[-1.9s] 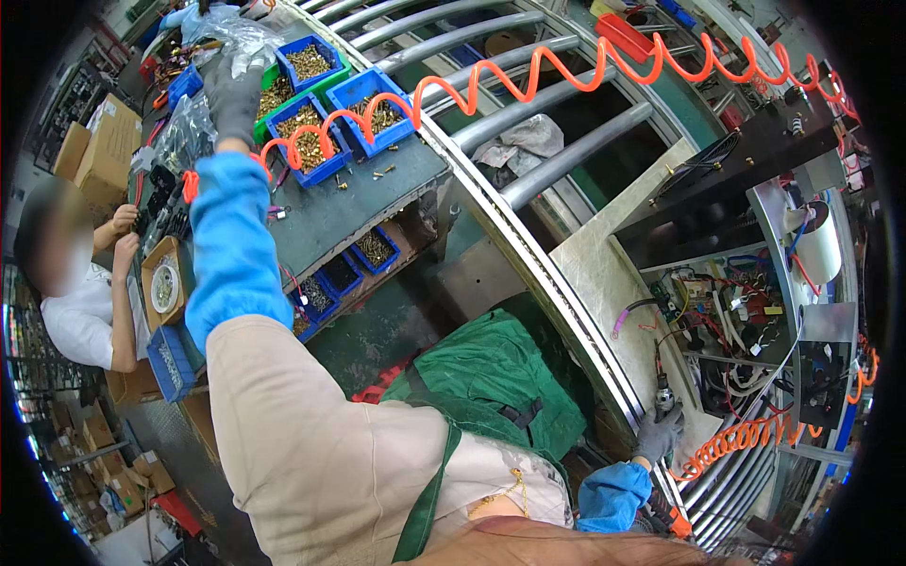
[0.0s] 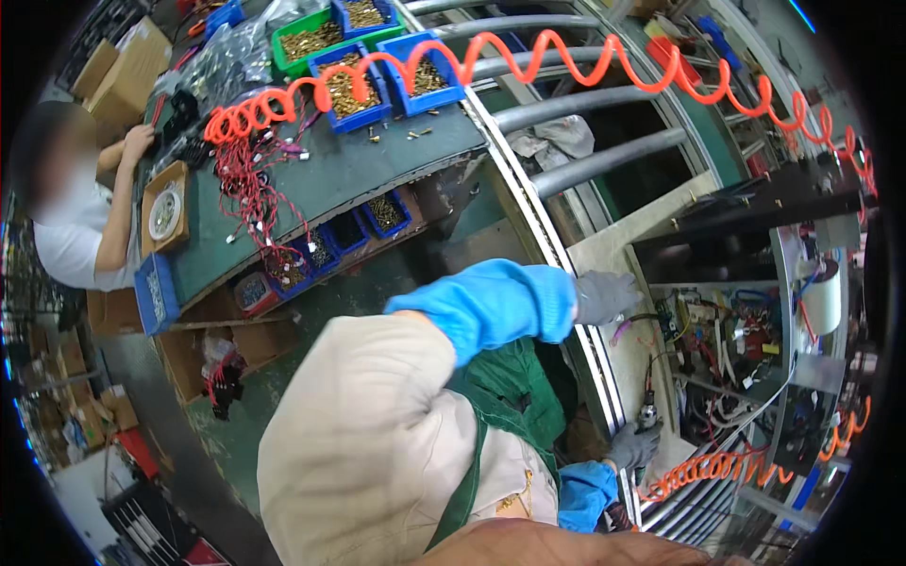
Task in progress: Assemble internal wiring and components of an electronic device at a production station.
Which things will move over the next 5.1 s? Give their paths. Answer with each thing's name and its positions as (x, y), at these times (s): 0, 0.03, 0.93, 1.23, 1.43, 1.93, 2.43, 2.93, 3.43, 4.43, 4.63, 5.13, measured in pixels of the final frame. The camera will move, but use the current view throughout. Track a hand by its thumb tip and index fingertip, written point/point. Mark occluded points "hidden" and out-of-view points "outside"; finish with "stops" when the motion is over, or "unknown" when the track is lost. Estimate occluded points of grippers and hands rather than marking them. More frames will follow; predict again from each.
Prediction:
purple insulating sleeve: hidden hidden hidden hidden hidden (409, 133) (615, 357) (623, 360) (560, 365) hidden hidden hidden
left hand: (615, 308)/(626, 303) (608, 301)/(619, 294) (317, 133)/(308, 127) (317, 146)/(307, 135) (317, 138)/(310, 130) (410, 174)/(411, 159) (616, 360)/(617, 358) (600, 370)/(611, 361) (558, 348)/(558, 347) (596, 319)/(594, 312) (600, 336)/(598, 332) (618, 341)/(610, 342)

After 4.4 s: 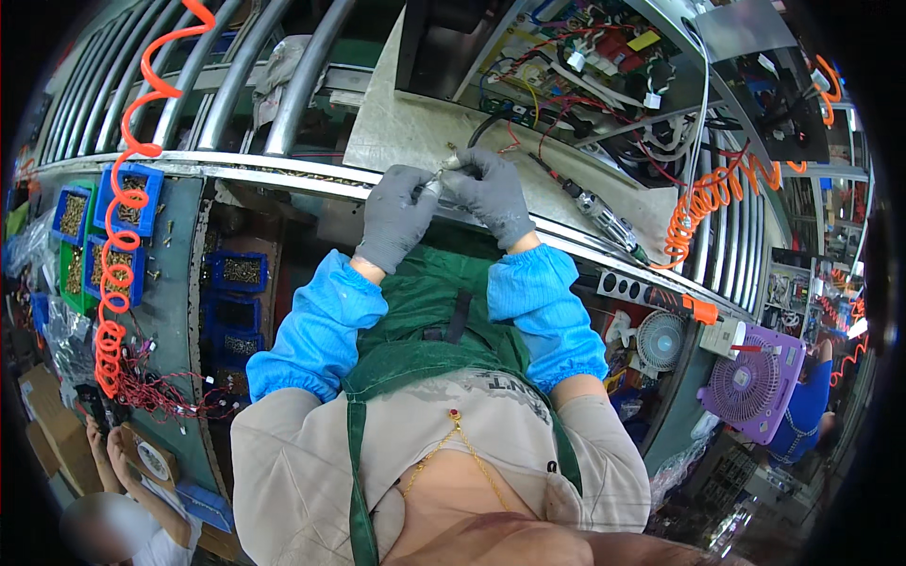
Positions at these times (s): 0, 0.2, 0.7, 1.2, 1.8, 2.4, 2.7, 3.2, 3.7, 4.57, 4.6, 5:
purple insulating sleeve: hidden hidden hidden hidden hidden hidden hidden (536, 134) (522, 135) (498, 137) stops
red wire with ring terminal: hidden hidden hidden hidden hidden (589, 105) (588, 111) (583, 128) (584, 133) (553, 123) stops
left hand: (433, 188)/(427, 183) (453, 199)/(450, 195) (476, 185)/(473, 190) (491, 173)/(484, 164) (493, 171)/(486, 164) (512, 147)/(512, 142) (511, 149)/(509, 142) (532, 147)/(526, 139) (533, 145)/(518, 139) (487, 145)/(483, 147) stops
right hand: (448, 178)/(451, 168) (462, 193)/(466, 183) (505, 150)/(504, 162) (494, 169)/(497, 156) (512, 173)/(503, 142) (545, 98)/(543, 104) (548, 109)/(554, 107) (556, 132)/(552, 120) (554, 142)/(551, 130) (526, 133)/(531, 123) (527, 130)/(531, 120) (530, 139)/(528, 125)

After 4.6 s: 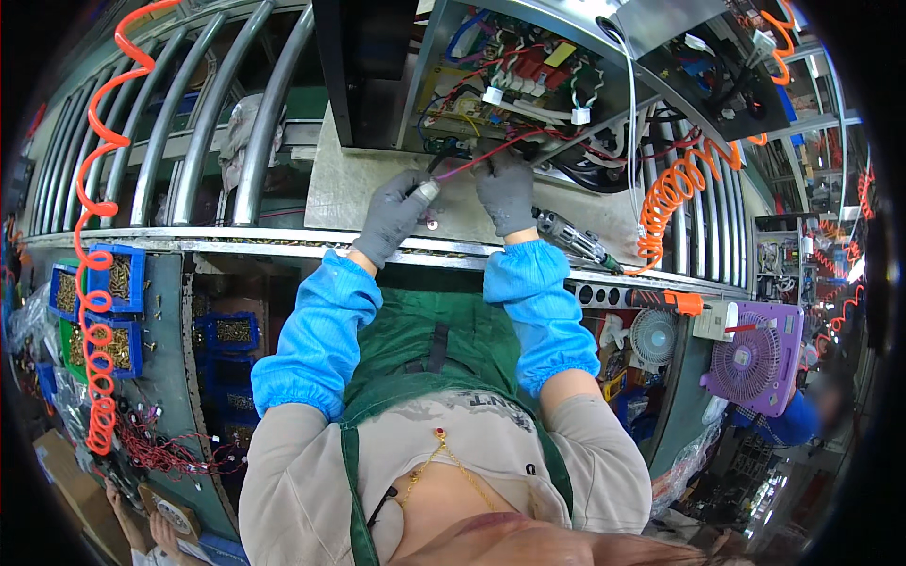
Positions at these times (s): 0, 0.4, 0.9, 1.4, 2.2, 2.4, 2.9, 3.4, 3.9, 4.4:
purple insulating sleeve: (446, 175) (448, 173) (462, 189) (454, 179) (455, 170) (455, 168) (444, 157) (433, 134) (433, 141) (443, 145)
black cable with purple-sleeved ring terminal: (430, 212) (430, 212) (437, 185) (444, 156) (462, 177) (460, 177) (453, 170) (444, 140) (445, 148) (450, 150)
red wire with ring terminal: (498, 150) (497, 148) (498, 161) (493, 158) (494, 150) (495, 149) (490, 145) (483, 126) (486, 130) (495, 131)
brass bolt: hidden hidden hidden hidden (440, 170) (439, 167) (426, 155) (415, 135) (415, 141) (425, 145)
left hand: (436, 186)/(436, 187) (435, 186)/(438, 188) (456, 205)/(456, 205) (443, 196)/(442, 187) (441, 184)/(439, 175) (442, 182)/(441, 175) (433, 166)/(437, 158) (421, 145)/(424, 138) (418, 151)/(422, 143) (430, 151)/(432, 140)
right hand: (475, 161)/(478, 150) (480, 169)/(476, 155) (432, 183)/(422, 176) (459, 172)/(457, 151) (463, 188)/(468, 176) (460, 194)/(464, 178) (460, 191)/(462, 174) (461, 161)/(460, 139) (455, 171)/(460, 150) (447, 169)/(450, 144)

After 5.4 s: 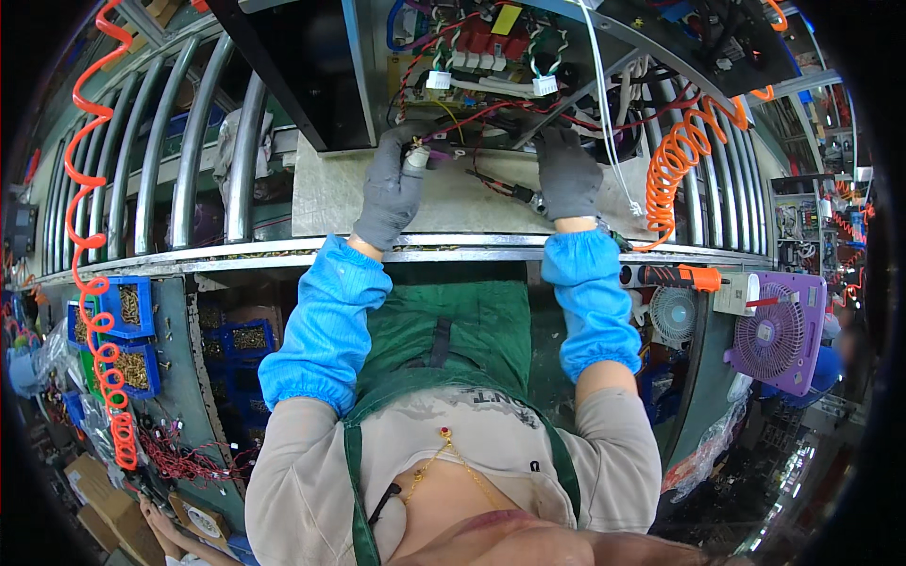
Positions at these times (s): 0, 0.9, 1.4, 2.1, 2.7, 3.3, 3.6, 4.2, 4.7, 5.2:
black cable with purple-sleeved ring terminal: (439, 144) (426, 132) (422, 131) (420, 131) (424, 130) (426, 137) hidden hidden hidden hidden
red wire with ring terminal: (478, 115) (461, 105) (462, 105) (466, 106) (470, 107) (468, 119) (461, 118) (492, 103) (491, 103) (498, 102)
brass bolt: (418, 141) (399, 117) (396, 115) (394, 113) hidden hidden hidden hidden hidden hidden
black cable with blue ring terminal: (459, 153) (444, 132) (439, 133) (437, 130) (440, 133) (444, 139) hidden hidden hidden hidden
left hand: (426, 152)/(422, 135) (408, 128)/(399, 111) (406, 122)/(399, 106) (401, 120)/(395, 103) (406, 117)/(396, 103) (416, 118)/(414, 105) (423, 129)/(420, 111) (429, 116)/(425, 107) (428, 112)/(422, 111) (436, 111)/(429, 115)
right hand: (542, 145)/(554, 136) (537, 142)/(546, 139) (536, 145)/(545, 144) (532, 142)/(543, 146) (540, 145)/(541, 137) (487, 151)/(490, 137) (482, 121)/(472, 118) (467, 122)/(465, 114) (471, 125)/(485, 124) (452, 123)/(455, 117)

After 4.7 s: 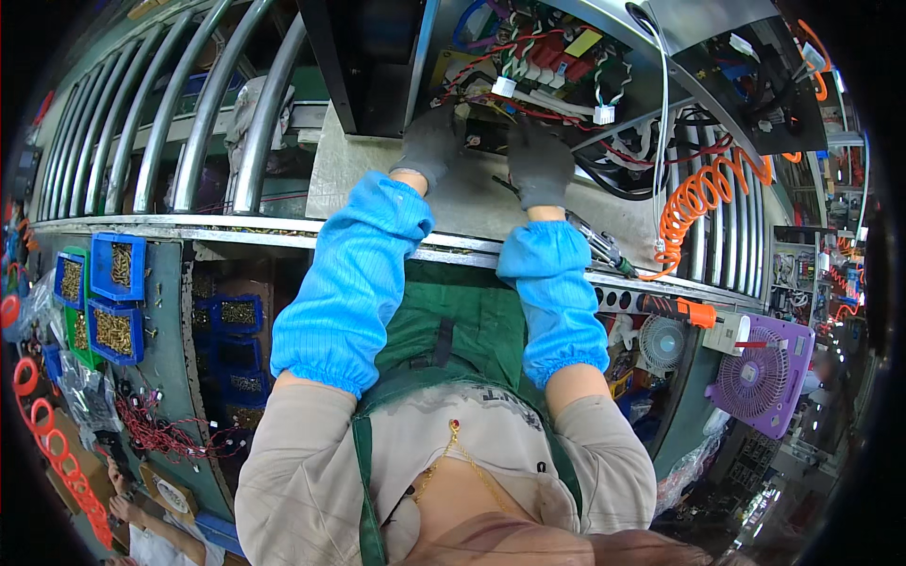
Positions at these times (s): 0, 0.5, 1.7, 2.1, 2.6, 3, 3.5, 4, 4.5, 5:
left hand: (463, 111)/(455, 108) (471, 111)/(462, 113) (470, 132)/(460, 115) (465, 131)/(465, 118) (462, 138)/(465, 113) (461, 130)/(469, 110) (455, 136)/(463, 111) (467, 121)/(461, 106) stops
right hand: (504, 131)/(516, 133) (485, 126)/(488, 120) (474, 114)/(497, 113) (477, 117)/(487, 111) (475, 127)/(478, 121) (478, 129)/(480, 119) (474, 125)/(479, 118) (465, 116)/(471, 112) (469, 112)/(477, 112) (470, 109)/(480, 108)

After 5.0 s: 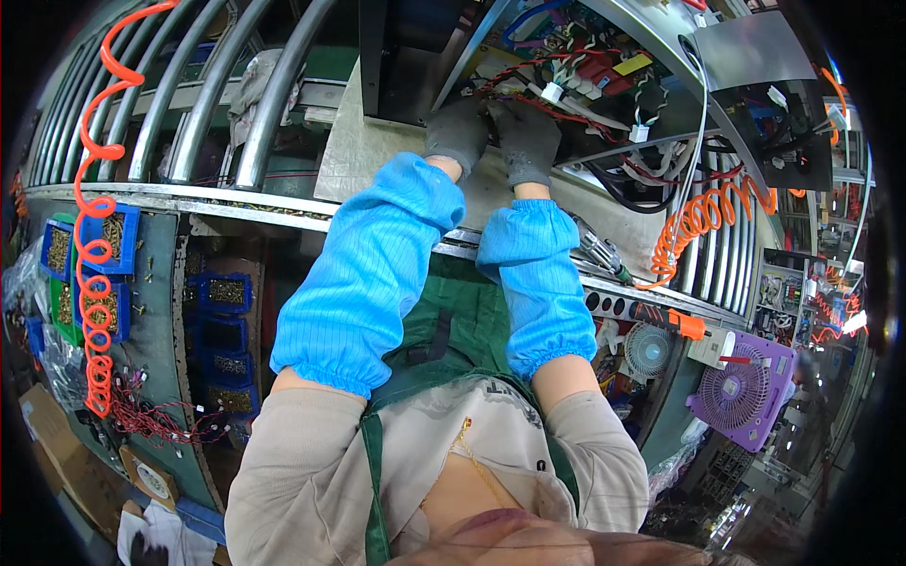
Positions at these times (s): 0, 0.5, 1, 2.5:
pneumatic screwdriver: (596, 250) (596, 250) (596, 250) (562, 269)
left hand: (481, 114)/(479, 112) (477, 111)/(476, 108) (481, 111)/(479, 109) (473, 107)/(470, 91)
right hand: (494, 106)/(501, 106) (490, 104)/(495, 102) (490, 111)/(491, 102) (560, 294)/(563, 266)

